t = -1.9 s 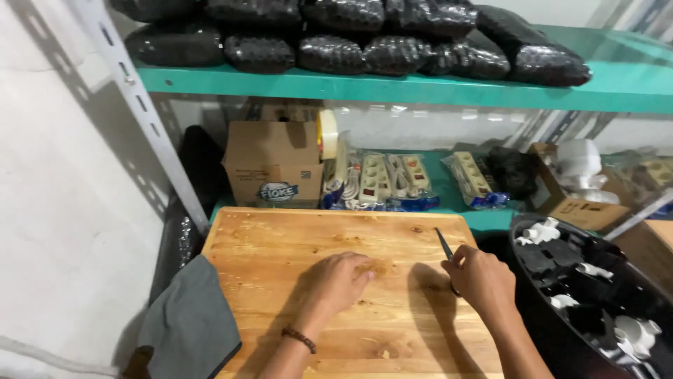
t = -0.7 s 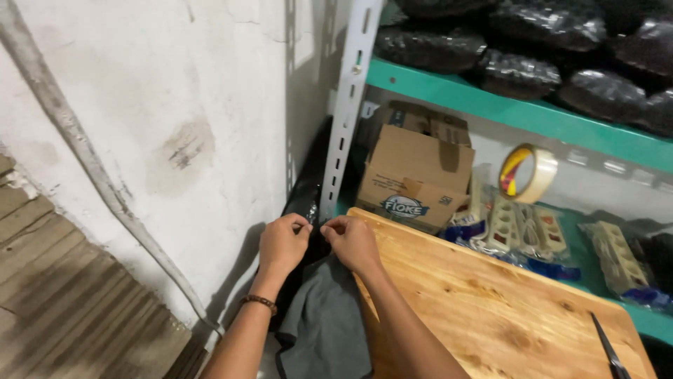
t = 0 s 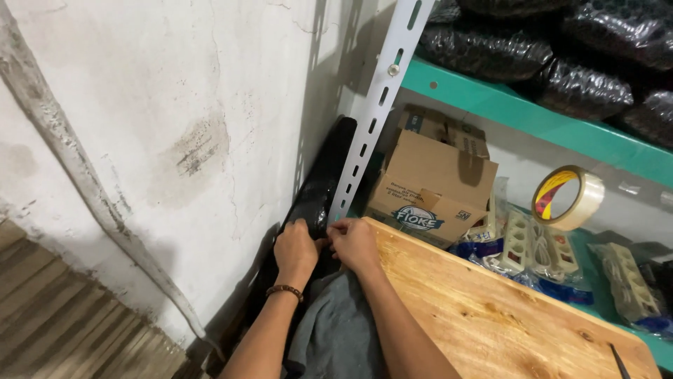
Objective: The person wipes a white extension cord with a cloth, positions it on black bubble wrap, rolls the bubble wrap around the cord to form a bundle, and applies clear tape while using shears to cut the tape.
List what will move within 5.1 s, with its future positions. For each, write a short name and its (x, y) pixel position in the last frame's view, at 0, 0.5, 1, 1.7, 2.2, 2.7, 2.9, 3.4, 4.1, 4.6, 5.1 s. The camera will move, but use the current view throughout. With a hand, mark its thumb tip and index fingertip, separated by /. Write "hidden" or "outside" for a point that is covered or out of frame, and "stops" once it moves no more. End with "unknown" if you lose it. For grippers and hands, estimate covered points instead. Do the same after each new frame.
black bubble wrap sheet: (314, 208) (314, 206) (321, 201) (355, 114) (517, 97) (515, 203) (520, 277) (546, 325) outside outside outside
left hand: (319, 240)/(306, 235) (307, 235)/(308, 243) (319, 254)/(320, 253) (317, 212)/(311, 194) (490, 334)/(496, 276) (519, 364)/(506, 297) (518, 375)/(502, 318) outside outside/(398, 359) outside/(377, 346) outside
right hand: (331, 231)/(329, 230) (327, 230)/(327, 229) (322, 230)/(325, 235) (299, 271)/(294, 237) (487, 302)/(474, 214) outside/(621, 300) outside/(658, 339) outside outside outside outside

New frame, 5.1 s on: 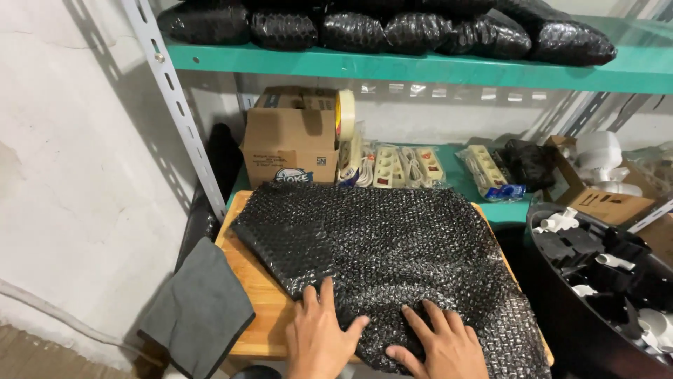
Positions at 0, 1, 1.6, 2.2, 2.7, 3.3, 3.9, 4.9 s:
black bubble wrap sheet: (389, 263) (368, 276) (364, 276) (364, 275) (364, 274) (329, 220) stops
left hand: (366, 317)/(327, 279) (273, 318)/(248, 296) (231, 321)/(175, 288) (323, 322)/(303, 283) (329, 327)/(304, 287) (338, 334)/(305, 277) (324, 312)/(295, 264) (390, 227)/(375, 200)
right hand: (388, 347)/(405, 305) (410, 310)/(417, 271) (411, 310)/(416, 271) (421, 309)/(422, 270) (425, 297)/(427, 260) (425, 284)/(429, 249) (421, 293)/(426, 256) (399, 243)/(404, 212)

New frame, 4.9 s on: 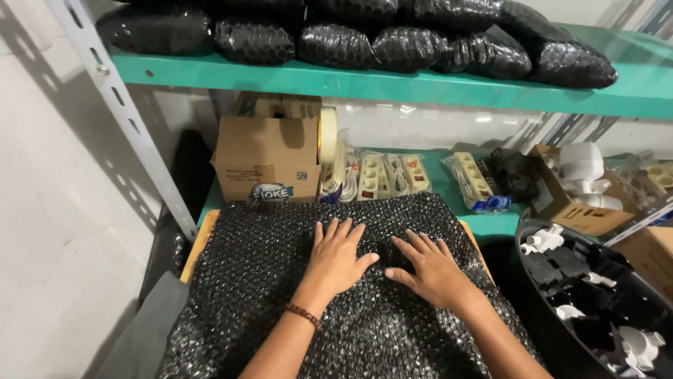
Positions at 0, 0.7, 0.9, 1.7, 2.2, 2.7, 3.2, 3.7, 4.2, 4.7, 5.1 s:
black bubble wrap sheet: (342, 300) (342, 300) (342, 300) (342, 300) (342, 300) (342, 300) (342, 300) (342, 300) (342, 300) (342, 300) (348, 280)
packaged white extension cord: (366, 177) (366, 177) (366, 177) (368, 173) (368, 174) (367, 173) (368, 173) (386, 162) (394, 157) (405, 160) (396, 178)
left hand: (377, 255)/(362, 222) (378, 203)/(378, 194) (379, 207)/(379, 202) (375, 190)/(374, 189) (362, 180)/(360, 179) (369, 182)/(365, 182) (364, 178)/(364, 177) (364, 167)/(356, 164) (364, 157)/(360, 158) (385, 154)/(379, 162) (381, 259)/(368, 224)
right hand: (387, 273)/(392, 236) (395, 185)/(393, 178) (377, 188)/(389, 181) (374, 190)/(387, 193) (371, 192)/(381, 194) (372, 192)/(379, 191) (370, 185)/(385, 186) (399, 155)/(404, 158) (413, 156)/(411, 152) (430, 143)/(422, 155) (427, 167)/(415, 164)

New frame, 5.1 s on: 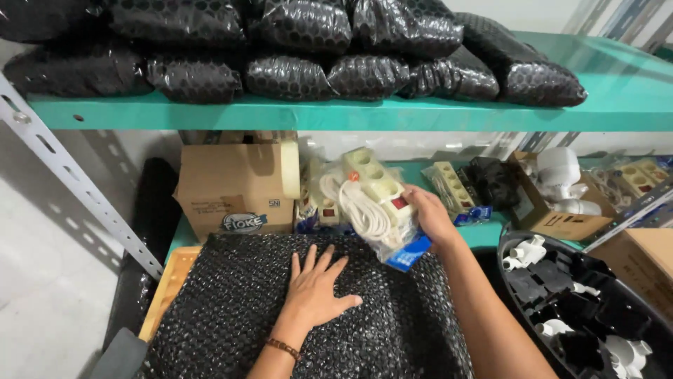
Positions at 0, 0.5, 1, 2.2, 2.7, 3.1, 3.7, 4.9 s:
black bubble wrap sheet: (326, 326) (305, 363) (311, 369) stops
packaged white extension cord: (373, 205) (371, 277) (354, 358) (338, 361) (329, 367) (329, 368) outside outside
grey cloth with blue underside: (119, 356) (119, 356) (119, 356) (119, 356) (150, 320) (150, 331) (166, 326) (308, 291)
left hand: (361, 299)/(347, 257) (329, 305)/(312, 265) (261, 356)/(254, 317) (251, 335)/(253, 303) (123, 357)/(107, 335) (95, 365)/(92, 368) outside outside/(272, 336)
right hand: (404, 194)/(392, 191) (407, 255)/(393, 246) (376, 320)/(354, 315) outside/(332, 308) outside/(321, 307) outside/(304, 318) outside/(264, 334) (285, 363)/(275, 330)

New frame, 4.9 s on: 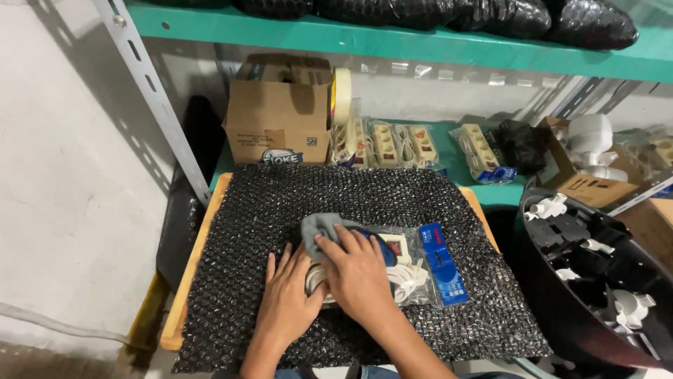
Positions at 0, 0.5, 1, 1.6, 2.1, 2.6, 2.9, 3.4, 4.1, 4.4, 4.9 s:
packaged white extension cord: (387, 264) (369, 267) (367, 268) (382, 265) (371, 268) (371, 267) (377, 273) (383, 267) (374, 265) stops
grey cloth with blue underside: (331, 234) (393, 235) (428, 237) (295, 252) (347, 222) (427, 246) (346, 260) (341, 279) (431, 250) (429, 244) (452, 248)
left hand: (326, 282)/(314, 243) (332, 281)/(313, 237) (334, 280)/(302, 237) (324, 278)/(310, 261) (331, 278)/(305, 237) (324, 272)/(319, 243) (301, 234)/(321, 226) (336, 248)/(342, 239) (347, 287)/(341, 246) stops
right hand: (326, 261)/(318, 236) (393, 249)/(389, 229) (431, 252)/(430, 236) (298, 256)/(298, 254) (353, 228)/(342, 216) (435, 245)/(430, 229) (373, 282)/(353, 270) (342, 320)/(317, 301) (443, 266)/(431, 241) (439, 249)/(430, 231) (462, 256)/(456, 242)

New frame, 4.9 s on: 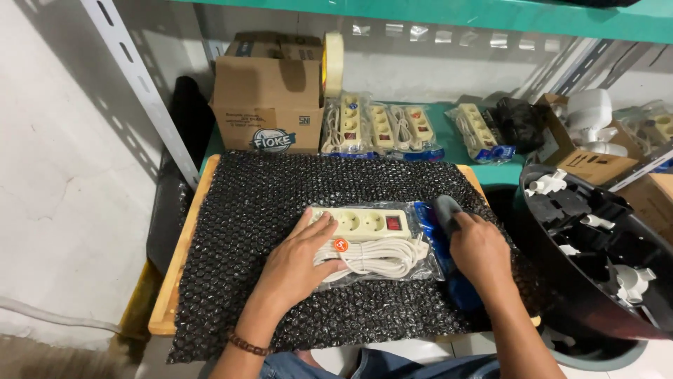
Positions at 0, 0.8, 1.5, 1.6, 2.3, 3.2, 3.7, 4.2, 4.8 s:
black bubble wrap sheet: (342, 242) (342, 242) (342, 242) (342, 242) (342, 242) (353, 240) (361, 245) (352, 250) (354, 249)
grey cloth with blue underside: (450, 226) (341, 216) (429, 214) (430, 211) (334, 224) (172, 264) (168, 275) (185, 294) (176, 249)
left hand: (344, 269)/(335, 225) (338, 251)/(315, 212) (339, 251)/(317, 214) (339, 249)/(318, 214) (293, 236)/(290, 209) (126, 252)/(124, 226) (96, 268)/(112, 244) (196, 260)/(173, 215) (165, 271)/(193, 248)
right hand: (460, 234)/(454, 220) (318, 210)/(322, 209) (435, 222)/(430, 204) (437, 220)/(434, 201) (336, 208)/(346, 190) (223, 338)/(219, 296) (291, 249)/(283, 241) (248, 289)/(232, 279) (285, 290)/(283, 281)

